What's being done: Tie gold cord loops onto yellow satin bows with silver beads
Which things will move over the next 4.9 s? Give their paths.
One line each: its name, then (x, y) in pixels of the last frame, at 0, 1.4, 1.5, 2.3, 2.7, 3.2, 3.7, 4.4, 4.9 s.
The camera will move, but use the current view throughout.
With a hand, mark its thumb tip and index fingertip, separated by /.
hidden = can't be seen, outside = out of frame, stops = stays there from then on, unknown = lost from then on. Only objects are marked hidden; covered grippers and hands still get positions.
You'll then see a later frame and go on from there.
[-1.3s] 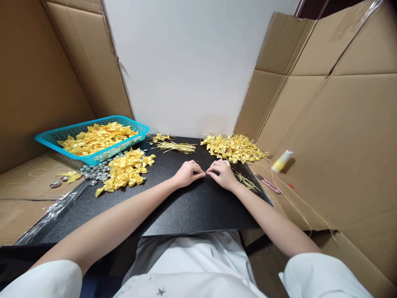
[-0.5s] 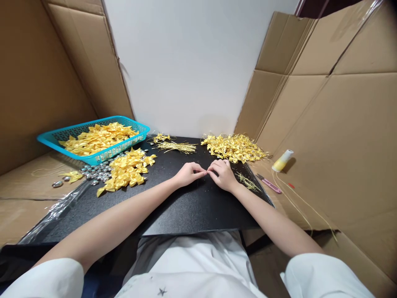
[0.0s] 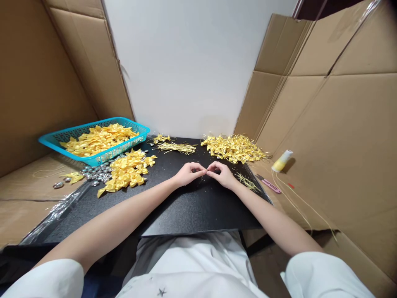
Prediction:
left hand: (206, 172)/(206, 175) (205, 173)/(206, 175) (206, 173)/(205, 175) (203, 172)/(203, 178) (205, 171)/(202, 178) (206, 171)/(202, 178) (204, 170)/(202, 176) (203, 167)/(198, 175) (209, 170)/(208, 175)

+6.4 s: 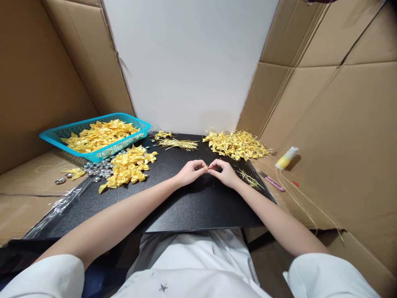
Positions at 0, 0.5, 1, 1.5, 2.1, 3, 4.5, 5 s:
gold cord: (208, 170) (206, 171) (205, 174) (205, 174) (206, 171) (204, 165) (209, 165) (227, 171)
left hand: (208, 169)/(205, 172) (205, 169)/(204, 172) (203, 169)/(203, 174) (205, 169)/(204, 174) (206, 167)/(205, 173) (195, 158)/(192, 163) (206, 164)/(205, 168) (161, 155)/(160, 151)
right hand: (207, 171)/(209, 171) (207, 170)/(210, 174) (206, 172)/(208, 175) (208, 172)/(211, 174) (208, 172)/(207, 169) (210, 172)/(211, 175) (214, 167)/(216, 166) (222, 157)/(221, 155)

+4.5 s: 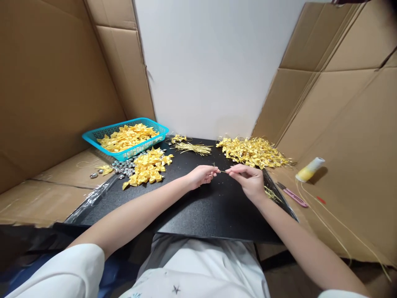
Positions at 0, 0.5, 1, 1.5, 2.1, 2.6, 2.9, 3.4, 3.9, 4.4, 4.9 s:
gold cord: (223, 171) (242, 179) (228, 184) (227, 185) (218, 205) (214, 212) hidden hidden hidden (218, 219) (215, 218)
yellow satin bow: hidden hidden (169, 159) (173, 156) (205, 197) (206, 199) (206, 201) (211, 209) (210, 231) (211, 212) (210, 211)
left hand: (220, 169)/(219, 173) (177, 157)/(176, 153) (164, 161)/(166, 162) (172, 157)/(171, 159) (206, 199)/(203, 186) (211, 208)/(208, 194) (211, 207)/(209, 204) (213, 215)/(212, 211) (212, 222)/(212, 220) (210, 212)/(208, 214) (210, 211)/(214, 205)
right hand: (229, 174)/(230, 173) (237, 164)/(236, 162) (225, 177)/(225, 174) (223, 177)/(224, 176) (219, 206)/(217, 217) (217, 211)/(218, 225) (220, 210)/(221, 223) (220, 212)/(216, 219) (217, 233)/(208, 234) (225, 221)/(223, 231) (214, 224)/(223, 237)

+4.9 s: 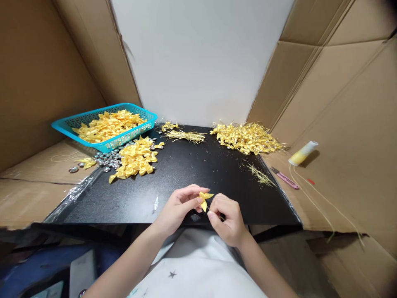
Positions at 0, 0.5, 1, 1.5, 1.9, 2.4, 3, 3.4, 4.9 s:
yellow satin bow: (205, 199) (201, 195) (200, 195) (198, 192) (203, 199) (205, 188) (202, 192) (202, 196) (204, 198)
left hand: (205, 199)/(209, 194) (201, 196)/(200, 190) (200, 196)/(195, 196) (199, 195)/(198, 183) (201, 193)/(202, 191) (201, 193)/(203, 189) (201, 197)/(200, 185) (201, 202)/(204, 191) (202, 207)/(206, 191)
right hand: (210, 212)/(218, 223) (209, 206)/(212, 218) (207, 207)/(211, 218) (210, 207)/(214, 218) (209, 206)/(211, 217) (216, 205)/(217, 216) (211, 206)/(214, 217) (212, 209)/(215, 221) (207, 207)/(210, 219)

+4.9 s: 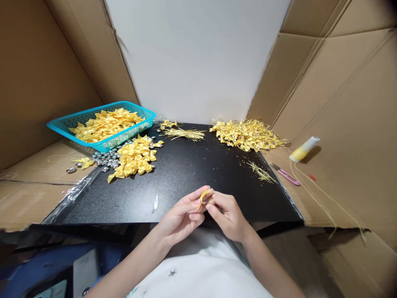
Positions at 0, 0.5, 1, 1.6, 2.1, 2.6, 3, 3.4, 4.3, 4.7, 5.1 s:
gold cord: hidden hidden hidden hidden hidden hidden (207, 186) (202, 181) (204, 180) (201, 173) (211, 157)
yellow satin bow: (204, 196) (204, 195) (204, 196) (205, 196) (206, 195) (204, 199) (207, 170) (200, 171) (201, 169) (202, 168) (199, 170)
left hand: (203, 205)/(206, 190) (203, 202)/(205, 189) (202, 203)/(206, 190) (204, 203)/(207, 188) (208, 197)/(210, 186) (209, 197)/(211, 188) (212, 174)/(217, 165) (204, 171)/(208, 165) (202, 171)/(211, 162) (200, 173)/(209, 163) (197, 177)/(206, 166)
right hand: (207, 206)/(210, 217) (207, 205)/(208, 215) (208, 206)/(208, 217) (206, 202)/(205, 213) (207, 195)/(203, 202) (207, 193)/(203, 196) (209, 161)/(206, 165) (197, 167)/(199, 165) (200, 167)/(202, 165) (204, 157)/(207, 154) (223, 145)/(226, 142)

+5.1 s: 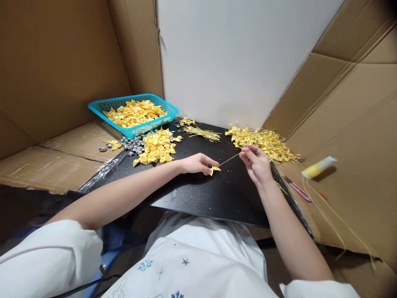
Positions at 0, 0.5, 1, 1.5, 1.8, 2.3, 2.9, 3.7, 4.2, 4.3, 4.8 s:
gold cord: (230, 159) (222, 168) (222, 174) (220, 174) (218, 174) (221, 173) (219, 172) (219, 172) (219, 170) (218, 169) (213, 156)
silver bead: hidden hidden hidden (131, 150) (190, 148) (218, 163) (218, 163) (219, 166) (220, 165) (219, 164) (214, 166)
left hand: (213, 175)/(221, 167) (200, 155)/(205, 148) unknown
right hand: (245, 150)/(246, 147) (228, 162)/(225, 158) (224, 165)/(223, 163) (219, 167)/(218, 166) (215, 171)/(215, 170) (219, 163)/(218, 164) (218, 167)/(218, 171) (217, 169)/(217, 171) (217, 168)/(219, 168) (216, 169)/(218, 165) (213, 170)/(213, 168)

